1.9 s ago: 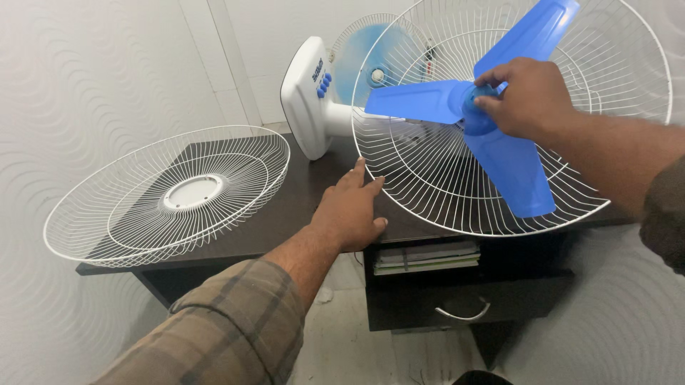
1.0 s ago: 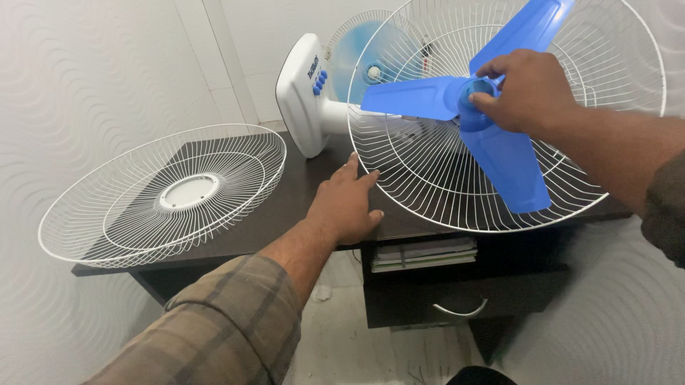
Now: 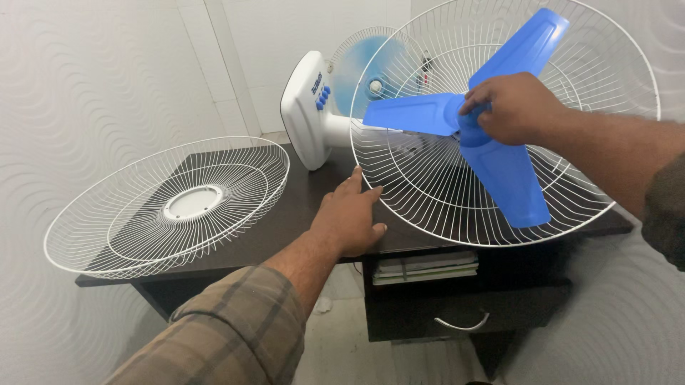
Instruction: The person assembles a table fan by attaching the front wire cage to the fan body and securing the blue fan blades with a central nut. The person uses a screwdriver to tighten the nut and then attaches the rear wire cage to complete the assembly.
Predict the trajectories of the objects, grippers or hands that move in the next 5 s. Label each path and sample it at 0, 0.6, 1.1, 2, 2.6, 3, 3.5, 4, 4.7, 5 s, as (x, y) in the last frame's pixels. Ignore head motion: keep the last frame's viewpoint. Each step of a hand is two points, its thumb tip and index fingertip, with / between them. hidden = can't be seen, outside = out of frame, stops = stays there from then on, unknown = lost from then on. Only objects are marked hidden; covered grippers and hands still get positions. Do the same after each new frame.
left hand: (382, 230)/(379, 187) (378, 219)/(373, 173) (378, 212)/(363, 172) (374, 217)/(362, 180) stops
right hand: (482, 117)/(462, 110) (476, 118)/(470, 97) (481, 112)/(466, 109) (472, 117)/(483, 99) (478, 103)/(483, 83) (475, 121)/(472, 101) (484, 105)/(472, 88) (484, 109)/(468, 109) (481, 116)/(468, 105) (486, 108)/(477, 92)

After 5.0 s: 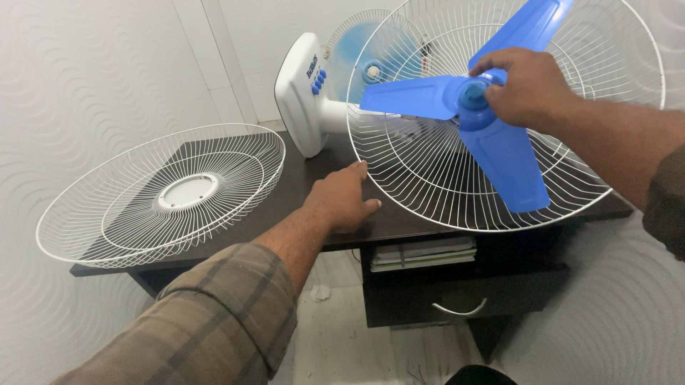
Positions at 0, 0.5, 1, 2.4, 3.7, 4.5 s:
right hand: (488, 93)/(478, 76) (489, 101)/(460, 103) (476, 118)/(466, 86) (490, 123)/(476, 117) (486, 131)/(475, 95) (480, 133)/(469, 100)

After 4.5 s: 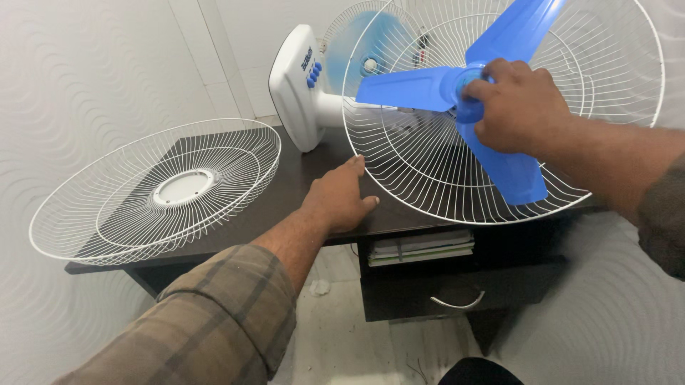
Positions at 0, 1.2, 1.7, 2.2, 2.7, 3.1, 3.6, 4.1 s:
left hand: (373, 201)/(358, 156) (378, 204)/(361, 156) (380, 208)/(363, 161) (383, 209)/(366, 164) (389, 223)/(371, 177) (389, 229)/(386, 183) (387, 232)/(385, 186) (384, 233)/(388, 186)
right hand: (479, 126)/(467, 93) (487, 130)/(465, 94) (485, 131)/(466, 84) (489, 132)/(467, 88) (496, 135)/(471, 83) (508, 130)/(466, 92) (518, 134)/(501, 79) (484, 150)/(472, 99)

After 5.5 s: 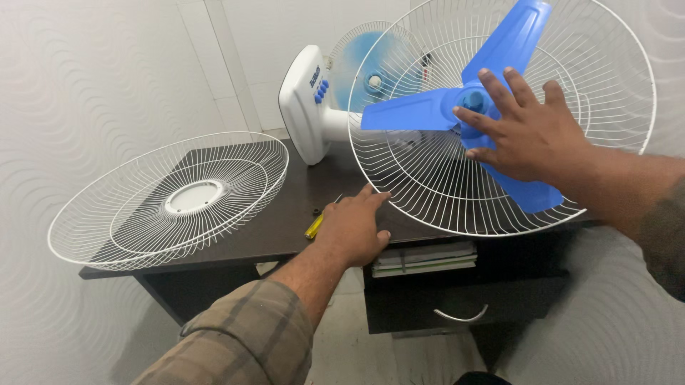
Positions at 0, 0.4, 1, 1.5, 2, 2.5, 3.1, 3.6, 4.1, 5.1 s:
left hand: (385, 238)/(385, 193) (385, 238)/(385, 194) (384, 237)/(388, 193) (389, 198)/(368, 179) (396, 204)/(390, 202) (400, 205)/(389, 202) (420, 214)/(398, 167) (406, 211)/(386, 154) (401, 206)/(388, 153) (398, 204)/(388, 151)
right hand: (473, 156)/(464, 109) (491, 158)/(484, 114) (481, 153)/(476, 110) (468, 109)/(499, 92) (484, 113)/(473, 100) (471, 114)/(488, 96) (471, 113)/(488, 100) (486, 122)/(472, 105) (472, 112)/(481, 94) (476, 114)/(464, 96)

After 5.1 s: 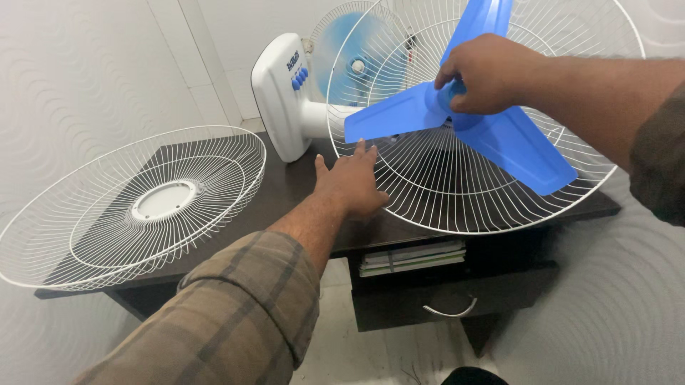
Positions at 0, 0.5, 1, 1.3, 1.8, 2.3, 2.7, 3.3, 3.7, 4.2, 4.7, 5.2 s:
left hand: (383, 201)/(371, 146) (383, 199)/(371, 143) (365, 84)/(353, 97) (377, 79)/(363, 100) (373, 81)/(361, 95) (370, 78)/(373, 91) (365, 75)/(363, 93) (361, 86)/(361, 100) (361, 90)/(367, 100) (361, 90)/(365, 101) (392, 137)/(366, 122) (394, 139)/(364, 126)
right hand: (459, 104)/(446, 86) (475, 103)/(451, 97) (453, 101)/(458, 79) (459, 98)/(458, 76) (451, 96)/(461, 77) (476, 98)/(455, 102) (457, 98)/(463, 76) (458, 102)/(458, 82) (464, 112)/(449, 96) (472, 104)/(457, 101) (454, 101)/(456, 77) (460, 109)/(449, 93)

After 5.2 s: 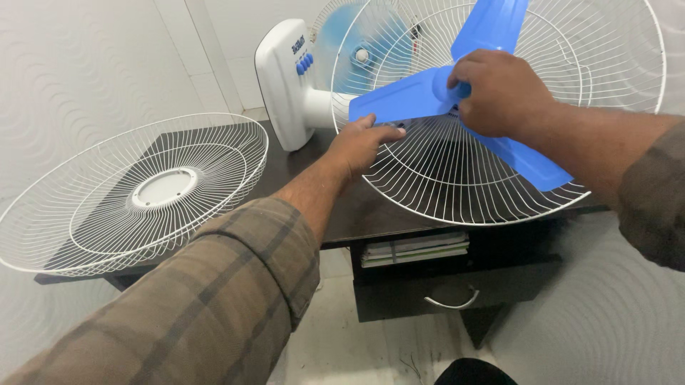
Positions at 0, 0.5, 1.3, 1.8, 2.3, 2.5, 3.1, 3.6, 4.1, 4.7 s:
left hand: (400, 132)/(369, 119) (400, 133)/(372, 120) (409, 200)/(390, 139) (404, 201)/(382, 135) (405, 222)/(384, 167) (387, 223)/(373, 165) (376, 207)/(362, 151) (371, 201)/(357, 145) (365, 209)/(352, 148) (335, 229)/(315, 177)
right hand: (466, 103)/(457, 86) (468, 100)/(453, 94) (453, 99)/(458, 69) (466, 91)/(457, 78) (461, 167)/(453, 116) (471, 172)/(460, 119) (470, 158)/(459, 107) (479, 144)/(457, 93) (475, 154)/(462, 103) (427, 201)/(442, 188)

